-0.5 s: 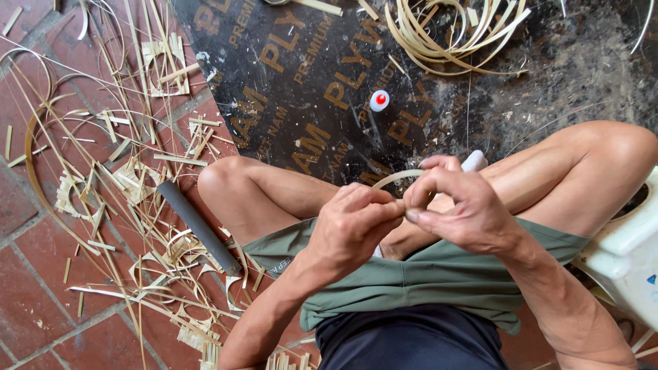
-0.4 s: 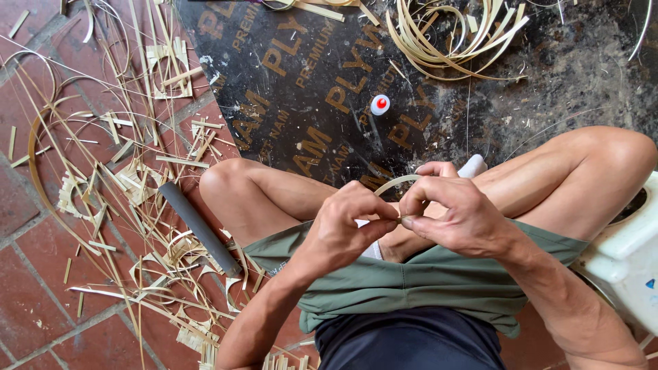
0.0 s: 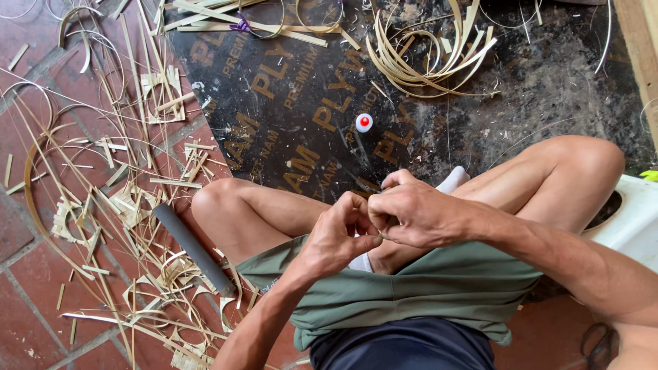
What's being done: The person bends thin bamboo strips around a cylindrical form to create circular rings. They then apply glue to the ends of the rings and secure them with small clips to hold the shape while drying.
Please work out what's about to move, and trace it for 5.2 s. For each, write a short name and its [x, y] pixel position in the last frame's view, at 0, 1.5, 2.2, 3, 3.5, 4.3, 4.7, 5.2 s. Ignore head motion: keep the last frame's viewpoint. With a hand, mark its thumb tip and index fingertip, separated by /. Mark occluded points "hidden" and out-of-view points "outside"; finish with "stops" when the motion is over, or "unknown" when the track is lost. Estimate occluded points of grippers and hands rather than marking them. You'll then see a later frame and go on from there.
thin bamboo strip ring: [368, 189] [374, 169] [370, 183] [340, 176] [328, 178] [347, 172] [352, 172] [357, 172]
white glue bottle with red cap: [363, 123] [363, 123] [363, 123] [363, 123] [370, 132] [393, 181] [387, 183] [382, 184]
left hand: [378, 239]/[368, 217] [383, 192]/[381, 179] [377, 213]/[373, 195] [353, 203]/[348, 181] [341, 198]/[336, 177] [363, 195]/[359, 178] [369, 196]/[366, 179] [372, 198]/[369, 179]
right hand: [382, 230]/[386, 228] [393, 196]/[393, 178] [375, 205]/[383, 199] [382, 136]/[389, 107] [364, 144]/[372, 116] [408, 191]/[390, 160] [407, 195]/[395, 161] [404, 194]/[399, 167]

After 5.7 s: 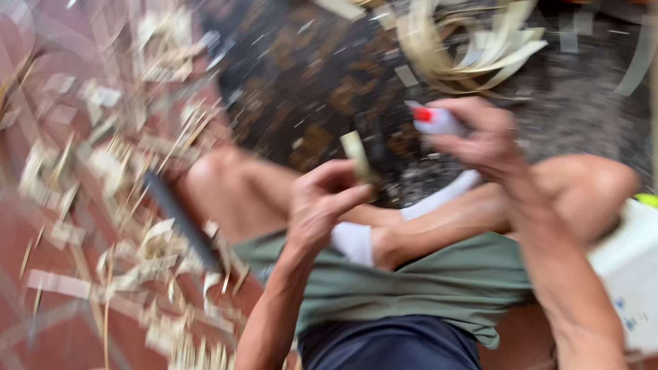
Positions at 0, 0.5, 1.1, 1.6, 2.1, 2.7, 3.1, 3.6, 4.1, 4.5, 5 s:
thin bamboo strip ring: [357, 158] [328, 159] [316, 157] [331, 145] [402, 130] [389, 137] [390, 139] [380, 133] [394, 142] [426, 155] [424, 157]
white glue bottle with red cap: [437, 121] [396, 101] stops
orange plastic clip: hidden outside outside [591, 37] [508, 120] [436, 158] [436, 161] [418, 138] [429, 124] [426, 147] [423, 147]
left hand: [363, 191]/[360, 172] [325, 176]/[321, 154] [314, 174]/[310, 153] [331, 165]/[326, 144] [407, 166]/[403, 144] [403, 175]/[400, 147] [404, 176]/[402, 151] [397, 158]/[382, 140] [395, 178]/[387, 159] [410, 161]/[418, 133] [405, 168]/[412, 143]
right hand: [428, 141]/[433, 107] [387, 123]/[388, 101] outside/[617, 5] outside [508, 124]/[503, 100] [445, 151]/[441, 130] [445, 157]/[440, 135] [404, 174]/[427, 151] [428, 155]/[430, 140] [439, 166]/[439, 153] [437, 161]/[446, 158]

